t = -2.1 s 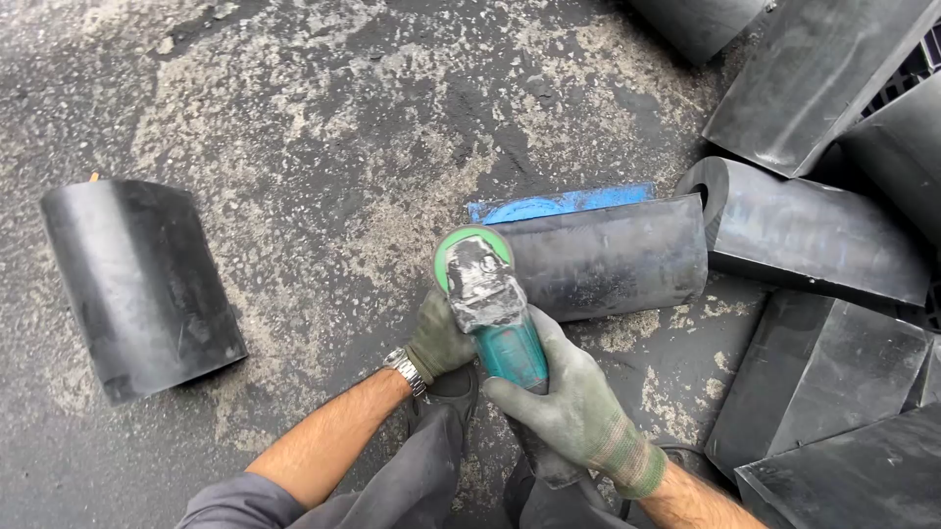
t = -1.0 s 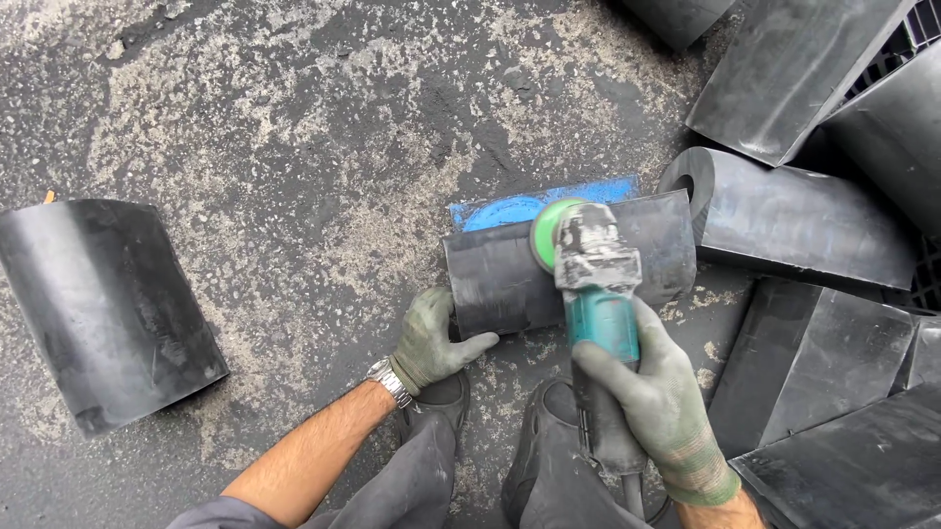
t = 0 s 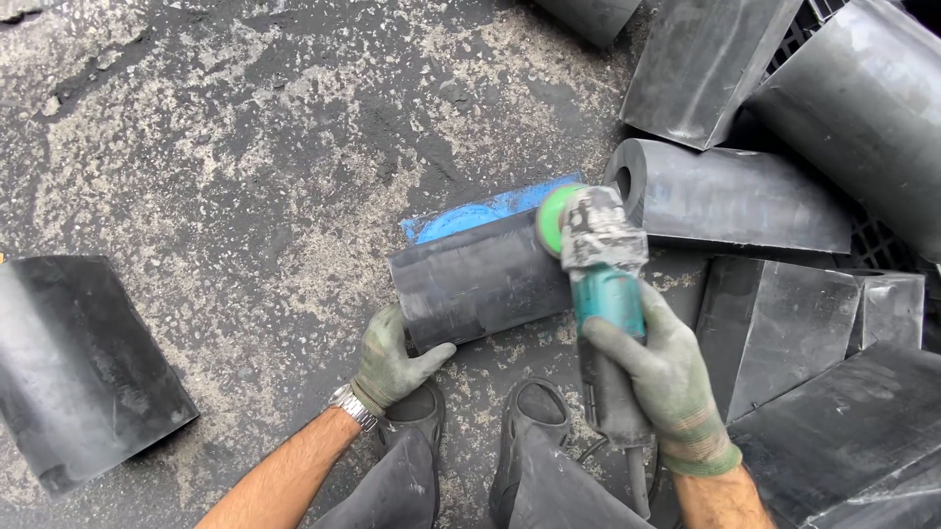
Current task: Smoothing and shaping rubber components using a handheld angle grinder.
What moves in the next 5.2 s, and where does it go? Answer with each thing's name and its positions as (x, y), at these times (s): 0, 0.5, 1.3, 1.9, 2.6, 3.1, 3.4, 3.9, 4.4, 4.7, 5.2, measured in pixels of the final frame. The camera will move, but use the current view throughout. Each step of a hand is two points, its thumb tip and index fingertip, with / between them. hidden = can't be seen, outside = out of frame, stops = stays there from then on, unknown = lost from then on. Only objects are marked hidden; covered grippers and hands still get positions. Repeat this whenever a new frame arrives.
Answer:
teal angle grinder with green disc: (606, 297) (634, 286) (650, 283) (797, 343) (823, 389) (802, 391) (787, 396) (784, 396) (773, 392) (747, 377) (723, 377)
black D-shaped rubber block with bore: (503, 275) (494, 274) (492, 266) (519, 238) (498, 266) (475, 269) (455, 276) (416, 261) (377, 242) (246, 296) (232, 222)
left hand: (452, 348)/(421, 316) (447, 348)/(418, 314) (440, 345)/(412, 313) (562, 332)/(573, 285) (575, 263)/(605, 221) (516, 339)/(561, 309) (496, 356)/(543, 334) (526, 328)/(519, 319) (431, 328)/(375, 273) (281, 312)/(203, 346) (222, 232)/(146, 223)
right hand: (592, 326)/(603, 283) (622, 310)/(631, 272) (639, 302)/(645, 268) (795, 365)/(767, 337) (819, 416)/(804, 369) (785, 420)/(788, 366) (772, 425)/(779, 370) (772, 424)/(782, 370) (763, 417)/(753, 373) (744, 410)/(739, 368) (712, 409)/(707, 388)

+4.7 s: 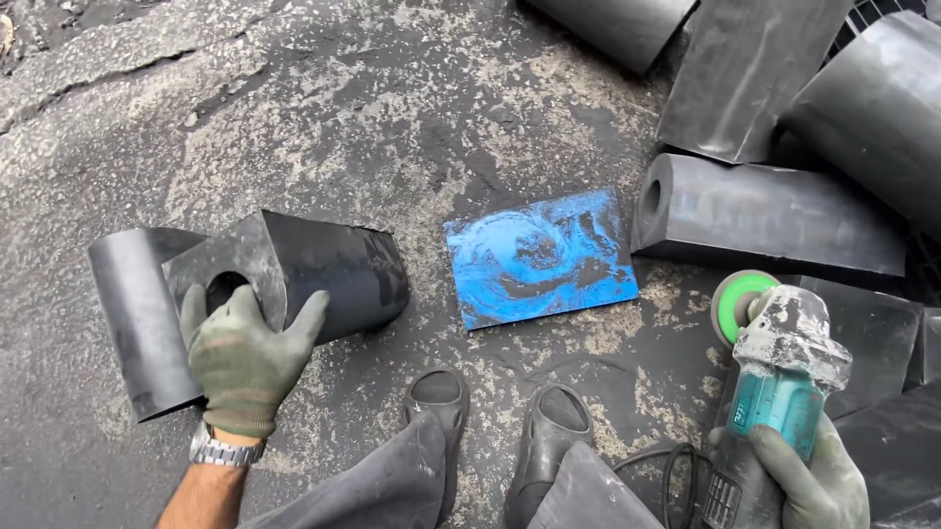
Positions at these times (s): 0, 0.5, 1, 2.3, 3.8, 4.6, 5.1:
teal angle grinder with green disc: (773, 404) (738, 397) (705, 382) (414, 326) (503, 299) (573, 281) (570, 281)
black D-shaped rubber block with bore: (301, 279) (295, 219) (490, 225) (524, 261) (514, 263) stops
left hand: (326, 295)/(266, 315) (288, 226)/(239, 218) (413, 237)/(420, 234) (456, 340)/(446, 312) (472, 339)/(437, 299) stops
right hand: (766, 438)/(768, 396) (726, 431)/(720, 407) (686, 420)/(710, 366) (397, 367)/(428, 293) (483, 331)/(512, 278) (556, 307)/(584, 266) (554, 309)/(571, 275)

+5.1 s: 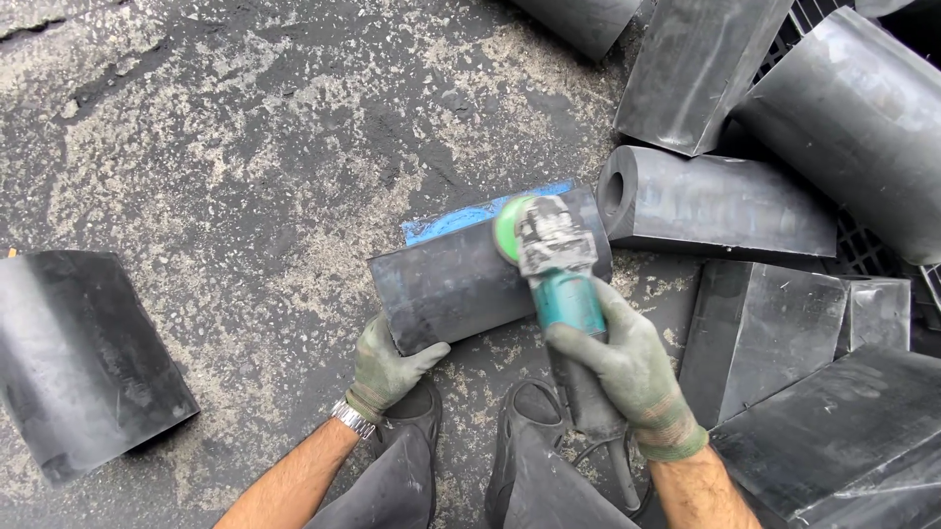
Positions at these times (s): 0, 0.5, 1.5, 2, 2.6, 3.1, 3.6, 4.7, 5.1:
teal angle grinder with green disc: (566, 300) (517, 309) (407, 323) (590, 324) (772, 445) (770, 473) (926, 528) (755, 415) (739, 420)
black D-shaped rubber block with bore: (488, 273) (487, 275) (502, 267) (490, 269) (446, 216) (546, 278) (552, 268) stops
left hand: (447, 349)/(404, 315) (446, 351)/(404, 313) (440, 352)/(407, 323) (418, 313)/(412, 298) (482, 278)/(402, 259) (478, 306)/(492, 307) (598, 524)/(568, 477) (706, 461)/(727, 433) (719, 483)/(734, 442)
right hand: (555, 333)/(562, 292) (507, 344)/(516, 288) (394, 361)/(415, 287) (579, 364)/(586, 305) (753, 477)/(747, 420) (754, 512)/(745, 443) outside/(860, 479) (729, 474)/(747, 428) (710, 493)/(727, 436)

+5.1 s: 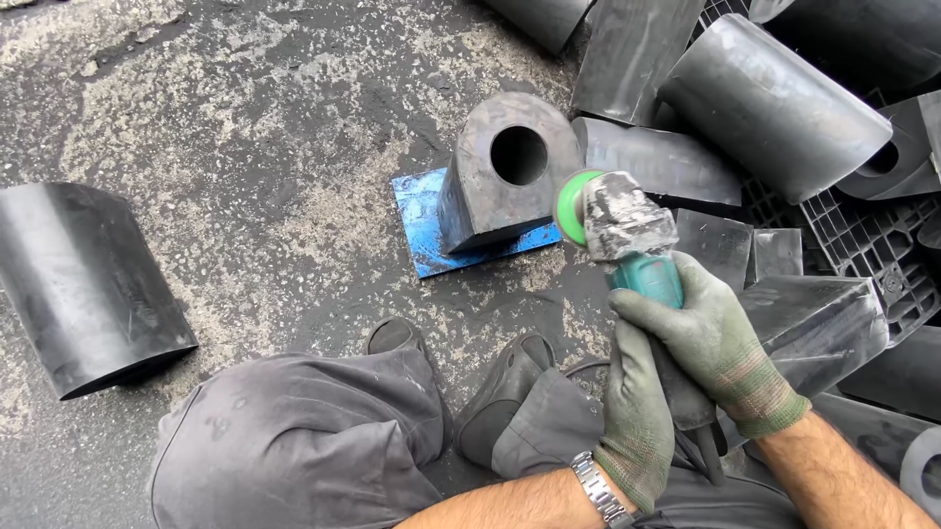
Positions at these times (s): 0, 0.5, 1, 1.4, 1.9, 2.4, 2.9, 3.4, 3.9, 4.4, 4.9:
teal angle grinder with green disc: (647, 279) (645, 282) (632, 282) (621, 274) (601, 262) (590, 254) (591, 256) (581, 245) (618, 257) (640, 263) (625, 268)
left hand: (640, 348)/(652, 327) (628, 340)/(642, 315) (524, 290)/(544, 273) (449, 205)/(477, 194) (394, 71)/(446, 72) unknown
right hand: (622, 299)/(634, 272) (615, 312)/(629, 275) (597, 308)/(613, 268) (586, 304)/(606, 262) (571, 291)/(596, 253) (563, 284)/(580, 242) (545, 288)/(561, 243) (546, 274)/(562, 238) (577, 282)/(590, 259) (597, 285)/(610, 268) (585, 291)/(597, 264)

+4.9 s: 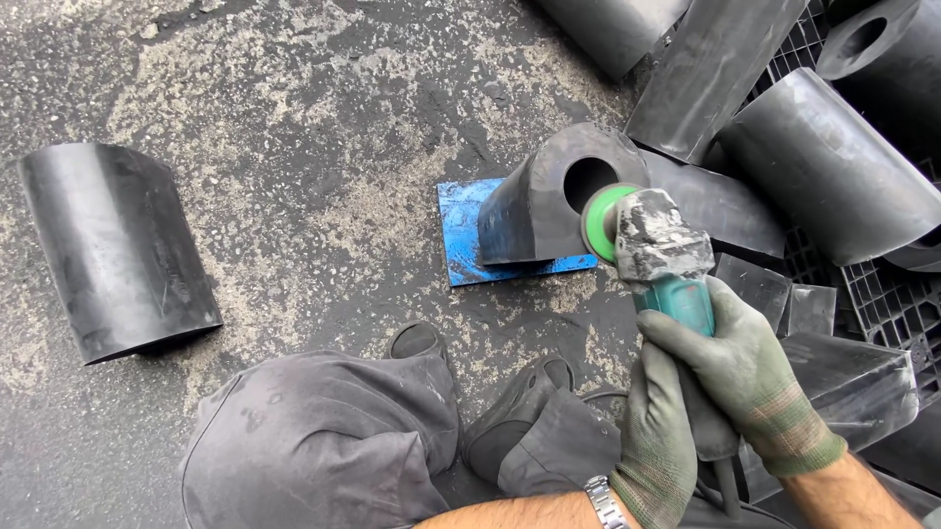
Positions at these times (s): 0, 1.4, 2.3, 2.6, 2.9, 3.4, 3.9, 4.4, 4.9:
teal angle grinder with green disc: (676, 300) (700, 318) (721, 316) (787, 320) (740, 321) (714, 325) (674, 338) (698, 336) (702, 334)
black D-shaped rubber block with bore: (556, 200) (556, 200) (556, 200) (556, 200) (561, 210) (540, 230) stops
left hand: (654, 383)/(651, 360) (658, 376)/(678, 363) (682, 371)/(697, 368) (677, 293)/(636, 264) (554, 183)/(490, 140) (568, 191)/(574, 146) (583, 149)/(569, 145) stops
right hand: (648, 321)/(659, 294) (670, 341)/(680, 315) (702, 334)/(703, 318) (775, 322)/(760, 297) (719, 317)/(716, 304) (678, 333)/(687, 301) (639, 363)/(655, 317) (654, 355)/(668, 313) (659, 349)/(672, 314)

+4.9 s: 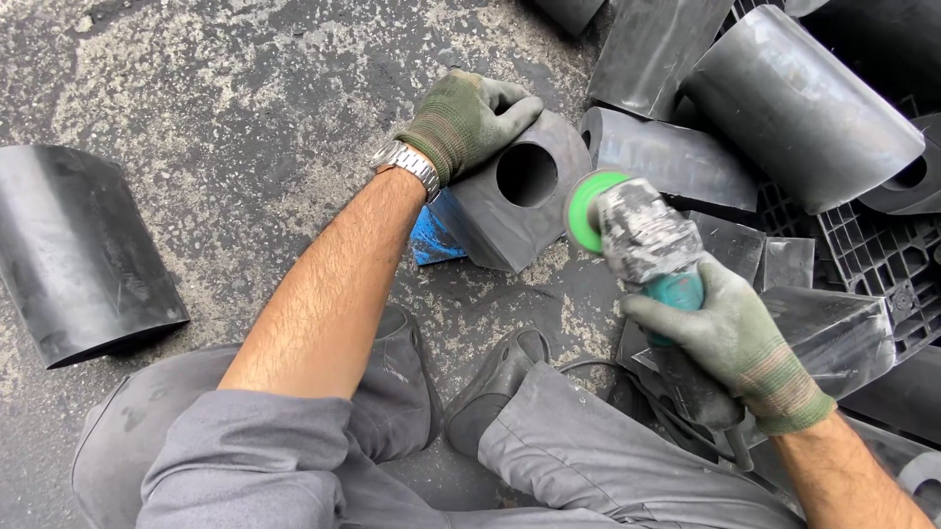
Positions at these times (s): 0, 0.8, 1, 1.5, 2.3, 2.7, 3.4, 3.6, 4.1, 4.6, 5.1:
teal angle grinder with green disc: (672, 288) (643, 306) (654, 300) (650, 297) (656, 275) (659, 279) (612, 270) (689, 262) (675, 271) (643, 278) (642, 271)
left hand: (539, 108)/(528, 105) (536, 109)/(526, 105) (536, 109)/(525, 108) (535, 108)/(523, 105) (533, 108)/(523, 108) (527, 101)/(515, 117) (513, 82)/(519, 105) (506, 82)/(506, 112) (509, 136)/(514, 86) (527, 105)/(529, 104) (526, 103)/(523, 103)
right hand: (628, 307)/(643, 271) (606, 334)/(620, 278) (608, 327)/(629, 286) (600, 322)/(622, 274) (605, 288)/(628, 258) (609, 293)/(628, 263) (574, 292)/(599, 260) (649, 269)/(666, 252) (639, 283)/(652, 256) (606, 296)/(621, 263) (598, 288)/(617, 262)

